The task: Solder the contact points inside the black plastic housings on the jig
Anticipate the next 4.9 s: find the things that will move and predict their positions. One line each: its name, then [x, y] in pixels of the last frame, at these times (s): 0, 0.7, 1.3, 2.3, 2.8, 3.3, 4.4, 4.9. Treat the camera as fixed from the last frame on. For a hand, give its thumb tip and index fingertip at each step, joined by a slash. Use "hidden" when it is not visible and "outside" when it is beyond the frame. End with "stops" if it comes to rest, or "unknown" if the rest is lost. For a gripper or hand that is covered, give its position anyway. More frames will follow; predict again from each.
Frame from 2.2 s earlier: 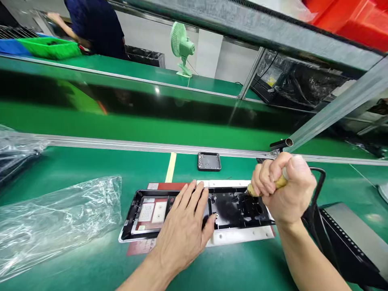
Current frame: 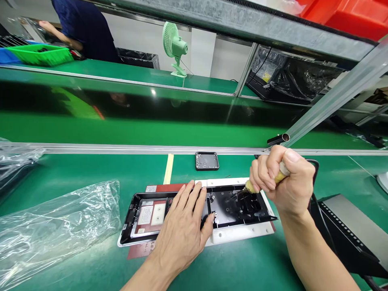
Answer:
yellow-handled corded soldering iron: [274, 178] [299, 181] [301, 199] [290, 201] [282, 196] [281, 195] stops
right hand: [286, 148]/[278, 177] [343, 138]/[319, 180] [333, 166]/[319, 205] [314, 169]/[304, 206] [308, 163]/[293, 197] [308, 162]/[293, 194] [307, 158]/[295, 189] [334, 150]/[294, 188]

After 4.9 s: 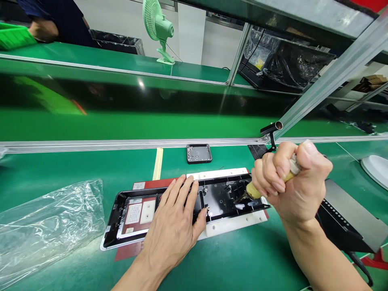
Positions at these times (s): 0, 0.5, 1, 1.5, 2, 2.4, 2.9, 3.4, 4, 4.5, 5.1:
yellow-handled corded soldering iron: [275, 181] [274, 181] [280, 189] [286, 190] [292, 192] [281, 190] [278, 183] [278, 182] [304, 194] [310, 201] [259, 204]
left hand: [202, 207]/[199, 182] [203, 207]/[199, 182] [202, 207]/[198, 182] [202, 207]/[199, 182] [202, 207]/[199, 182] [201, 207]/[200, 183] [201, 207]/[200, 182] [202, 208]/[200, 183] [201, 208]/[200, 183] [200, 208]/[200, 183] [193, 208]/[200, 183]
right hand: [334, 132]/[289, 176] [311, 138]/[289, 177] [308, 155]/[295, 198] [319, 152]/[303, 198] [333, 157]/[313, 207] [303, 158]/[292, 200] [300, 147]/[287, 186] [314, 138]/[288, 181] [355, 157]/[323, 214] outside/[339, 226] [297, 161]/[275, 211]

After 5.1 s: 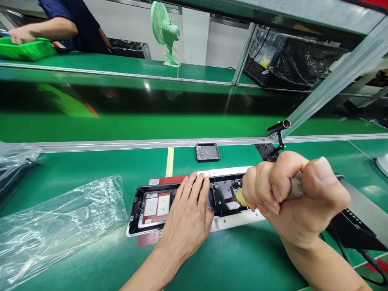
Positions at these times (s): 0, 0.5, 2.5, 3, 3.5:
yellow-handled corded soldering iron: [272, 192] [257, 192] [238, 186] [222, 191] [243, 188]
right hand: [305, 154]/[286, 199] [290, 153]/[272, 201] [225, 180]/[242, 197] [236, 174]/[217, 187] [258, 175]/[215, 148]

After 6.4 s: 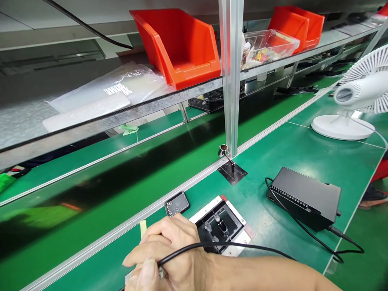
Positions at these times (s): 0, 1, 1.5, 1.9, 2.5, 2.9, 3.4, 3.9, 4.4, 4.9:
right hand: [133, 275]/[130, 262] [134, 283]/[128, 267] [129, 283]/[127, 270] [129, 284]/[127, 269] [130, 285]/[126, 270] [130, 286]/[126, 271] [129, 284]/[128, 269] [128, 286]/[127, 268] [126, 287]/[128, 268] [127, 282]/[127, 270]

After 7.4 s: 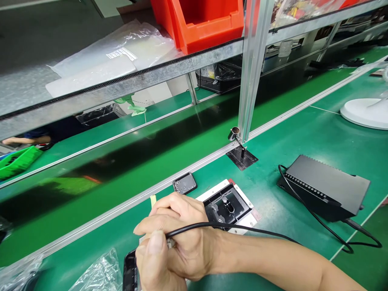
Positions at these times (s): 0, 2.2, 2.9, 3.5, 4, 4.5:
yellow-handled corded soldering iron: [170, 242] [164, 245] [166, 234] [166, 225] [164, 225] [171, 219]
left hand: [160, 226]/[178, 231] [130, 277]/[174, 222] [118, 239]/[172, 219] [135, 221]/[163, 224] unknown
right hand: [140, 248]/[140, 234] [128, 265]/[136, 247] [135, 237]/[135, 251] [142, 228]/[136, 247] [143, 226]/[123, 236] [145, 226]/[125, 241]

